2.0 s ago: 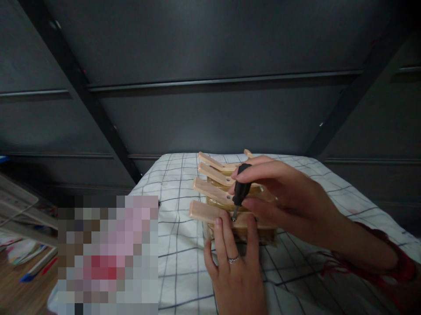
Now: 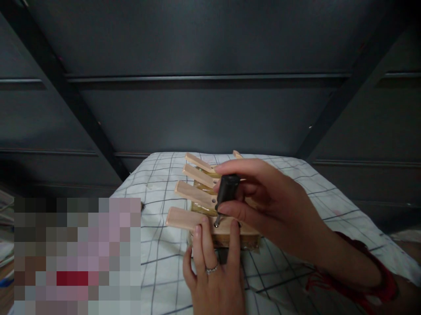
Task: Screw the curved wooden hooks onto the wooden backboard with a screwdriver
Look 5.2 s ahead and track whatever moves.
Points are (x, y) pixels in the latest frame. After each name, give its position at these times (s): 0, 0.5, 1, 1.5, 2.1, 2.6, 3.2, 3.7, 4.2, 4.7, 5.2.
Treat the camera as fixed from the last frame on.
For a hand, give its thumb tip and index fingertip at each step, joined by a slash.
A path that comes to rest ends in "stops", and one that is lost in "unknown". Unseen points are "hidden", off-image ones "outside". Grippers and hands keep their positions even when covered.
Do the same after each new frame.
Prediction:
left hand: (231, 250)/(233, 222) (229, 248)/(234, 223) (228, 243)/(233, 222) (221, 244)/(233, 223) (223, 247)/(234, 222) (230, 249)/(234, 224) stops
right hand: (221, 203)/(210, 178) (216, 201)/(211, 189) (225, 198)/(209, 180) (227, 196)/(211, 183) (226, 201)/(216, 190) (227, 203)/(229, 188) (230, 195)/(232, 181) (230, 200)/(233, 186) (237, 190)/(223, 181) (232, 197)/(213, 191) (225, 202)/(224, 187)

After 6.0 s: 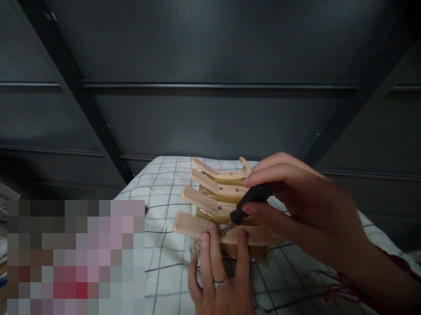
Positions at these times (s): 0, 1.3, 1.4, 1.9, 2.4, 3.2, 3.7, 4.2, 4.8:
black-handled screwdriver: (246, 205) (247, 209) (246, 207) (248, 205) (246, 215) (245, 210) (248, 221) (247, 210) (246, 210)
right hand: (240, 203)/(240, 192) (237, 216)/(254, 202) (237, 213)/(252, 203) (237, 210)/(255, 193) (239, 224)/(253, 208) (236, 215)/(245, 207) (236, 232)/(233, 224) (231, 220)/(241, 209) (230, 219)/(242, 208)

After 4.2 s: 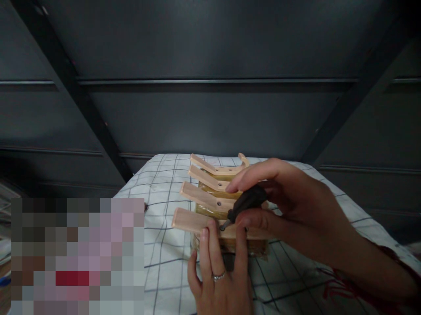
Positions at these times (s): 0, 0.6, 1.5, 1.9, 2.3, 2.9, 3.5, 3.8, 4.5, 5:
right hand: (228, 214)/(238, 203) (227, 214)/(239, 203) (229, 208)/(224, 201) (236, 207)/(213, 192) (223, 206)/(225, 199) (235, 198)/(220, 184) (237, 201)/(213, 189) (229, 202)/(231, 193) (237, 198)/(224, 187) (230, 204)/(244, 192)

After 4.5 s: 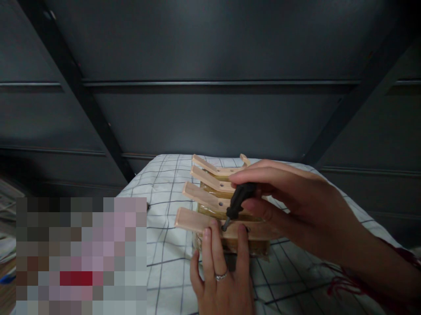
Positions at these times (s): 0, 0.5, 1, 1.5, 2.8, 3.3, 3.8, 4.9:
black-handled screwdriver: (239, 200) (247, 199) (242, 205) (244, 202) (247, 203) (241, 202) (243, 201) (246, 200)
right hand: (240, 198)/(226, 187) (233, 204)/(246, 192) (234, 216)/(237, 197) (231, 215)/(246, 198) (226, 210)/(251, 206) (241, 201)/(222, 189) (232, 199)/(233, 195) (233, 201)/(248, 193)

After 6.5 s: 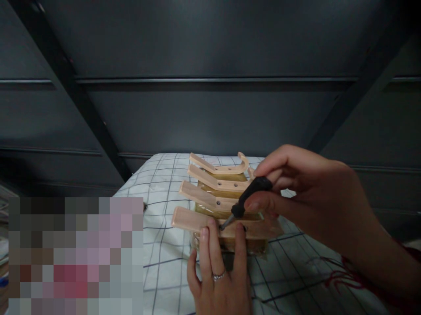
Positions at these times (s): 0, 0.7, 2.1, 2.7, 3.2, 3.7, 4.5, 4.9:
black-handled screwdriver: (247, 197) (236, 201) (240, 208) (241, 205) (240, 199) (240, 200) (238, 201) (242, 199)
right hand: (231, 192)/(257, 189) (236, 196)/(224, 186) (235, 204)/(225, 198) (226, 206)/(248, 211) (231, 200)/(231, 189) (237, 200)/(230, 190) (238, 200)/(224, 189) (231, 196)/(239, 189)

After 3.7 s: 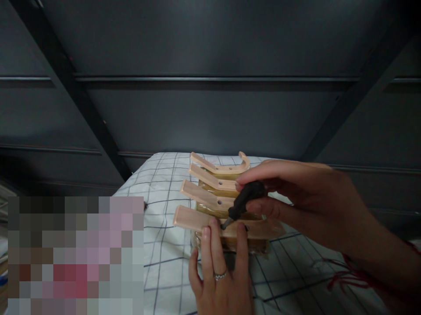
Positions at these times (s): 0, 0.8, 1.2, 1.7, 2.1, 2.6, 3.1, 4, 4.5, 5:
black-handled screwdriver: (243, 199) (241, 201) (245, 199) (242, 199) (246, 200) (245, 199) (247, 202) (257, 207) (250, 200) (239, 201)
right hand: (240, 200)/(233, 190) (241, 199)/(227, 189) (234, 195)/(242, 189) (251, 191)/(229, 185) (242, 198)/(243, 195) (240, 191)/(235, 189) (251, 187)/(240, 187) (259, 214)/(243, 201) (243, 192)/(252, 193) (240, 197)/(220, 182)

